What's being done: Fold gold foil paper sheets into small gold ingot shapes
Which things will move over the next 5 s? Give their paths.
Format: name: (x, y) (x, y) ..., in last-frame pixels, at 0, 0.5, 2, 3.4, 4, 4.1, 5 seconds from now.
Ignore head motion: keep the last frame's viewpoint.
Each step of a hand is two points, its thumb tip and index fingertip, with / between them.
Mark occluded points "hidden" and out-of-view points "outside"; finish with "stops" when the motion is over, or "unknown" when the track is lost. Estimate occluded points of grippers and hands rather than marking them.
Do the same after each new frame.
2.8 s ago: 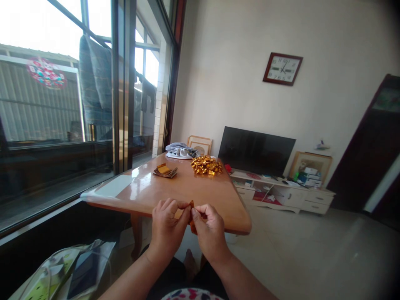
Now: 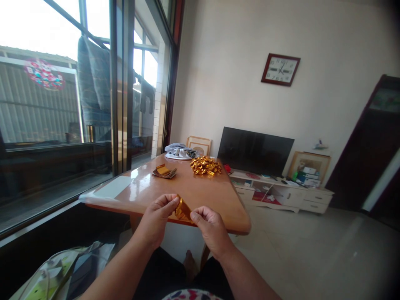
gold foil paper sheet: (183, 212) (187, 220) (197, 203) (195, 215) (194, 216) (194, 217) (191, 216)
left hand: (180, 199)/(181, 204) (190, 214)/(190, 209) (192, 206)/(193, 205) (193, 210)/(194, 220) (193, 211)/(194, 219) (193, 212)/(193, 221) (181, 218)/(180, 217)
right hand: (194, 213)/(193, 218) (197, 216)/(199, 222) (201, 204)/(199, 206) (206, 203)/(203, 210) (201, 209)/(199, 213) (201, 209)/(199, 213) (205, 208)/(204, 210)

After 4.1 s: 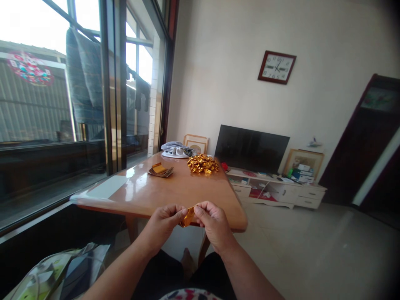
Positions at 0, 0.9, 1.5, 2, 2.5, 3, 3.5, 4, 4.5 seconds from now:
gold foil paper sheet: (189, 217) (187, 216) (186, 212) (185, 213) (186, 210) (195, 183) (193, 179) (187, 199) (189, 199)
left hand: (189, 211)/(189, 220) (176, 218)/(176, 217) (178, 213)/(177, 213) (178, 209)/(178, 212) (180, 209)/(180, 211) (189, 182)/(189, 181) (186, 181)/(185, 179) (182, 203)/(181, 196) (183, 204)/(182, 195)
right hand: (197, 208)/(195, 213) (201, 207)/(200, 209) (201, 205)/(199, 210) (196, 211)/(197, 210) (197, 214)/(195, 211) (206, 185)/(204, 184) (203, 184)/(201, 177) (197, 202)/(196, 196) (197, 204)/(196, 196)

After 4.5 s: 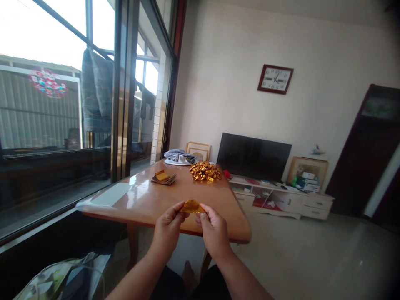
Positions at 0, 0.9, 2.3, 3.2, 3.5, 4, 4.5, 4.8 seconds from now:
left hand: (187, 212)/(186, 203) (188, 212)/(187, 203) (189, 213)/(191, 205) (186, 214)/(189, 206) (186, 215)/(190, 207) (187, 215)/(189, 207) (186, 215)/(189, 208) (187, 216)/(191, 211)
right hand: (201, 212)/(199, 204) (204, 215)/(201, 205) (203, 214)/(201, 213) (202, 215)/(198, 213) (202, 215)/(197, 212) (203, 214)/(199, 212) (203, 212)/(199, 212) (202, 213)/(197, 214)

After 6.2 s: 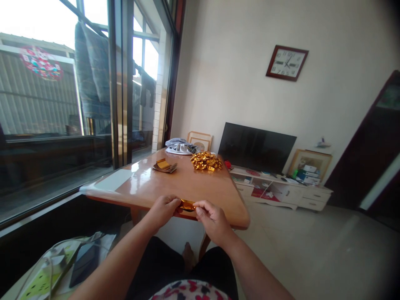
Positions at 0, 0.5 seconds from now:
left hand: (183, 201)/(184, 209) (181, 207)/(182, 217)
right hand: (198, 211)/(194, 207) (195, 221)/(194, 220)

